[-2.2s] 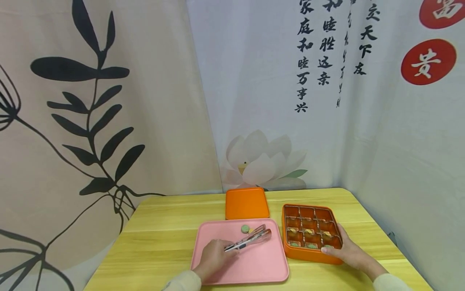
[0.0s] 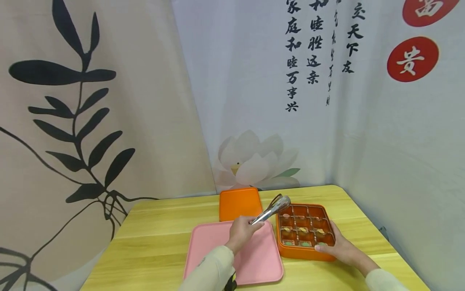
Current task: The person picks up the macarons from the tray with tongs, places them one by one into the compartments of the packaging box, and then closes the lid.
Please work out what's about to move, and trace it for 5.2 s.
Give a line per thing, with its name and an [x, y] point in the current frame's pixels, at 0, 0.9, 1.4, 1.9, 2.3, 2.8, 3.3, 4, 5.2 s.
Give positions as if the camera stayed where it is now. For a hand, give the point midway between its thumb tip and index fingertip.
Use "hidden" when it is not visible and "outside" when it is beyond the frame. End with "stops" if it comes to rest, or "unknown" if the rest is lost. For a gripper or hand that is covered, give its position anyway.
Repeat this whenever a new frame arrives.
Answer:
metal tongs: [267, 213] [246, 214] [234, 217] [221, 226] [219, 233] stops
left hand: [258, 224] [236, 224] [224, 227] [209, 238] [206, 244] [208, 248] stops

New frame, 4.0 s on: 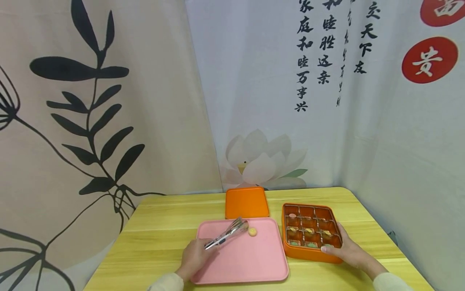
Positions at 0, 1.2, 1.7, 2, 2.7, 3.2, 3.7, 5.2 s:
metal tongs: [227, 234] [226, 233] [228, 229] [235, 226] [267, 217] [286, 214] [291, 212] [242, 217]
green macaron: [245, 227] hidden hidden hidden hidden hidden [306, 218] [306, 218]
left hand: [214, 246] [213, 246] [216, 240] [225, 237] [256, 230] [274, 225] [279, 225] [230, 227]

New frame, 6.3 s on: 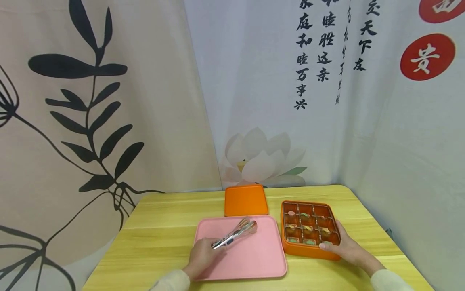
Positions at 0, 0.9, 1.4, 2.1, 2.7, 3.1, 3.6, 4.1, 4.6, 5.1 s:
metal tongs: [235, 234] [229, 230] [235, 224] [250, 218] [268, 213] [284, 209] [300, 208] [308, 208] [291, 199] [245, 189]
yellow macaron: [252, 229] [245, 223] hidden hidden hidden hidden hidden [321, 207] [318, 214] [318, 214]
left hand: [221, 247] [218, 244] [223, 237] [240, 231] [257, 226] [272, 223] [287, 219] [294, 220] [280, 214] [242, 200]

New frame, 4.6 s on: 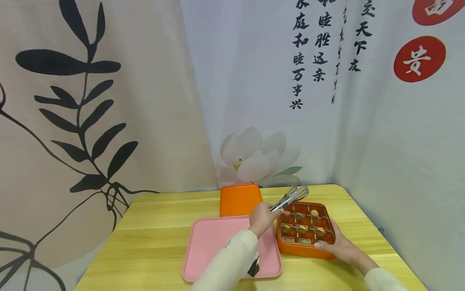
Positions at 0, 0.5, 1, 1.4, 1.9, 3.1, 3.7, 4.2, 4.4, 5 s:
metal tongs: [288, 200] [242, 189] [205, 192] [181, 200] [175, 208] stops
left hand: [276, 214] [238, 200] [201, 201] [176, 211] [171, 221] [173, 216] [175, 205] [188, 197] [197, 195] [211, 198]
right hand: [319, 230] [319, 230] [319, 230] [319, 230] [319, 230] [319, 230] [321, 225] [303, 204] [288, 197] [257, 194]

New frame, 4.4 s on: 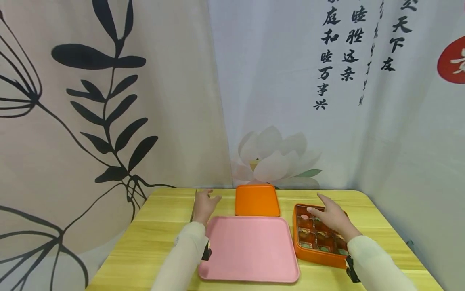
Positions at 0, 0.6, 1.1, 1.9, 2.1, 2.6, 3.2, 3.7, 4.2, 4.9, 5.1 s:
orange box lid: [257, 200] [257, 200] [257, 200] [257, 201] [257, 200] [256, 200] [254, 194] [257, 192] [265, 197] [281, 204] [288, 206]
left hand: [213, 193] [227, 197] [232, 202] [233, 203] [234, 205] [234, 204] [230, 200] [231, 194] [237, 194] [252, 197] [258, 198]
right hand: [308, 201] [275, 195] [269, 199] [271, 205] [271, 205] [272, 203] [272, 199] [276, 198] [284, 194] [301, 198] [308, 200]

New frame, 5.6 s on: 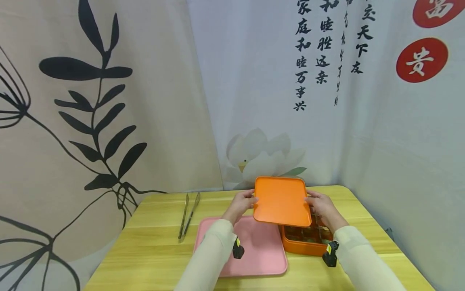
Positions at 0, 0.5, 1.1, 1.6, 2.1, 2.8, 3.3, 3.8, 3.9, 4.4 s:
orange box lid: [281, 200] [281, 195] [284, 185] [289, 182] [291, 185] [295, 191] [301, 196] [306, 202] [308, 205] [310, 215]
left hand: [253, 193] [256, 187] [258, 180] [263, 180] [266, 185] [269, 190] [273, 193] [281, 203] [282, 207] [283, 217]
right hand: [301, 194] [300, 188] [304, 180] [310, 179] [312, 185] [319, 191] [323, 195] [329, 206] [330, 209] [332, 223]

